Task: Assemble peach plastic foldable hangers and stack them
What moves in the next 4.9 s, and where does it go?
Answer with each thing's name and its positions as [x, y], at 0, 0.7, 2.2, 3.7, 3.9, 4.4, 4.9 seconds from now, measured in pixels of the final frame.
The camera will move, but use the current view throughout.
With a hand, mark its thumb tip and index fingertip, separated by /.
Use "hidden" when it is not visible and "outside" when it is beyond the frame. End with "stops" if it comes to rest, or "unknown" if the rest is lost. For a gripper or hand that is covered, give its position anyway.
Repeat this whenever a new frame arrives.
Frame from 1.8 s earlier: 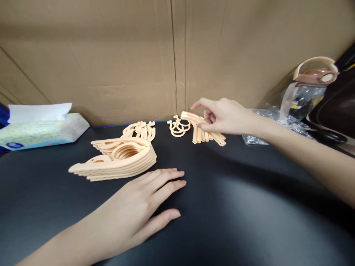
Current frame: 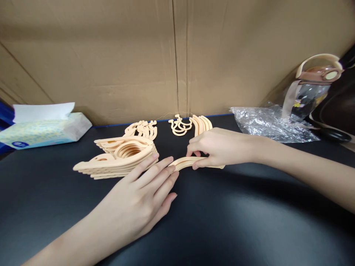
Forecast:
peach curved hanger arm: [192, 164] [195, 165] [206, 199] [208, 202] stops
peach curved hanger arm: [191, 159] [193, 160] [203, 190] [205, 194] stops
peach plastic hanger hook: hidden hidden [183, 124] [175, 169] [176, 169] [176, 170] [176, 173]
left hand: [176, 190]/[179, 172] [176, 190]/[181, 172] [183, 232]/[195, 207] [187, 236]/[194, 211] stops
right hand: [193, 166]/[193, 163] [195, 169]/[193, 160] [187, 127]/[186, 128] [182, 179]/[192, 188] [181, 179]/[192, 189] [179, 179]/[192, 187] [168, 142]/[174, 143]

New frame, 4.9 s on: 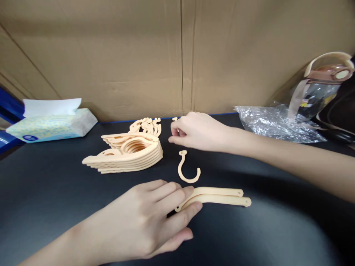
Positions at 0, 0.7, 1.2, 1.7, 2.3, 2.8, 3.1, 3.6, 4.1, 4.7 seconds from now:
peach notched hanger end piece: hidden hidden hidden [162, 129] [216, 157] [218, 155] [222, 154] stops
peach notched hanger end piece: hidden hidden hidden [160, 125] [218, 152] [219, 153] [227, 145] [224, 162] [225, 194] [216, 183]
left hand: [194, 228]/[199, 205] [193, 225]/[198, 203] [190, 230]/[198, 205] [192, 228]/[198, 204] [192, 229]/[200, 206] [196, 221]/[200, 203] [199, 220]/[202, 202] [191, 212]/[201, 194] [192, 207]/[197, 201] [187, 204]/[190, 195]
right hand: [173, 138]/[179, 140] [154, 120]/[147, 122] [151, 121]/[152, 124] [163, 117]/[160, 118] [228, 153]/[238, 161] [229, 153]/[225, 152] [235, 148]/[227, 147] [227, 165]/[241, 173] [223, 206]/[230, 188] [227, 181]/[211, 173]

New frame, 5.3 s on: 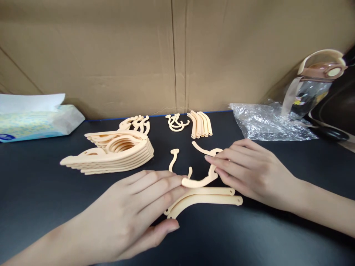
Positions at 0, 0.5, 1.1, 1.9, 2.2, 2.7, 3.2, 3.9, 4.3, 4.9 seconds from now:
peach notched hanger end piece: [211, 153] [211, 152] [210, 154] [210, 161] [210, 161] [210, 156] stops
peach notched hanger end piece: [210, 177] [211, 155] [209, 157] [211, 166] [210, 166] [210, 160] stops
left hand: [174, 216]/[186, 192] [177, 213]/[188, 193] [177, 212]/[188, 194] [177, 210]/[188, 193] [175, 211]/[186, 194] [174, 213]/[186, 194] [174, 212]/[185, 193] [160, 184]/[174, 176] [162, 192]/[170, 182] [160, 195]/[171, 185]
right hand: [216, 166]/[208, 160] [220, 151]/[215, 150] [217, 153]/[211, 151] [219, 155]/[208, 154] [221, 159]/[212, 155] [219, 155]/[210, 155] [221, 161]/[211, 158] [220, 168]/[211, 166] stops

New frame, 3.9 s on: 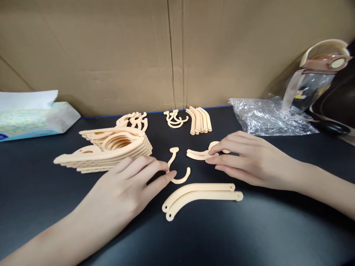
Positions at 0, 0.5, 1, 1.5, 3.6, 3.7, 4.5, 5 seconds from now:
peach plastic hanger hook: [168, 166] [166, 166] [168, 166] [170, 170] [216, 218] [212, 200] [209, 164] [234, 127]
left hand: [158, 181]/[172, 174] [160, 189]/[169, 180] [158, 193]/[170, 182] [163, 200]/[180, 189] [150, 210]/[195, 197] unknown
right hand: [220, 165]/[210, 162] [218, 168]/[208, 164] [218, 166]/[208, 164] [216, 205]/[192, 196] [232, 194]/[216, 197] [227, 188]/[216, 190] [214, 202]/[188, 176] [226, 140]/[227, 142]

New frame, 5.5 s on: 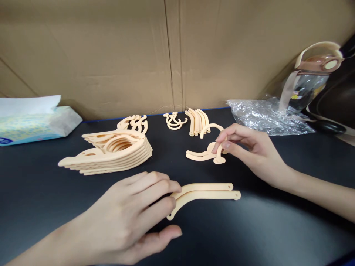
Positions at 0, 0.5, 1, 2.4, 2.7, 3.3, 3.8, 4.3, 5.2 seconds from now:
peach curved hanger arm: [201, 194] [211, 208] [203, 218] [151, 207] [152, 198] [168, 191] [170, 192] [172, 191] [181, 192]
peach plastic hanger hook: [222, 132] [208, 148] [208, 147] [209, 146] [209, 145] [210, 144] [207, 149] [204, 152] [206, 146]
left hand: [177, 217]/[175, 211] [174, 210]/[173, 211] [171, 195]/[175, 191] [168, 198]/[182, 186] [155, 195]/[161, 208] [174, 196]/[181, 182] [171, 195]/[182, 182] [167, 194]/[185, 182] [175, 195]/[189, 185]
right hand: [219, 143]/[217, 145] [211, 157]/[206, 167] [211, 158]/[205, 167] [209, 162]/[204, 168] [209, 165]/[206, 168] [207, 167]/[213, 168] [205, 174]/[210, 172] [200, 181]/[205, 171] [203, 171]/[208, 167]

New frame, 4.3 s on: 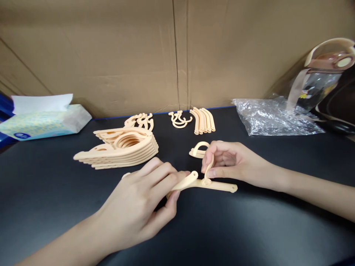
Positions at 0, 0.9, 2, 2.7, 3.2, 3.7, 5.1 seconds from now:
peach curved hanger arm: [179, 185] [187, 187] [189, 191] [189, 188] [188, 186] [187, 185] [176, 188]
left hand: [174, 187]/[191, 177] [182, 189]/[195, 180] [176, 190]/[198, 185] [174, 188]/[195, 184] [176, 187]/[194, 180] [178, 188]/[192, 179] [180, 187]/[190, 177]
right hand: [206, 176]/[210, 167] [209, 167]/[213, 163] [207, 174]/[202, 168] [205, 171]/[204, 174] [204, 168]/[205, 173] [202, 166]/[206, 172] [207, 181]/[192, 172]

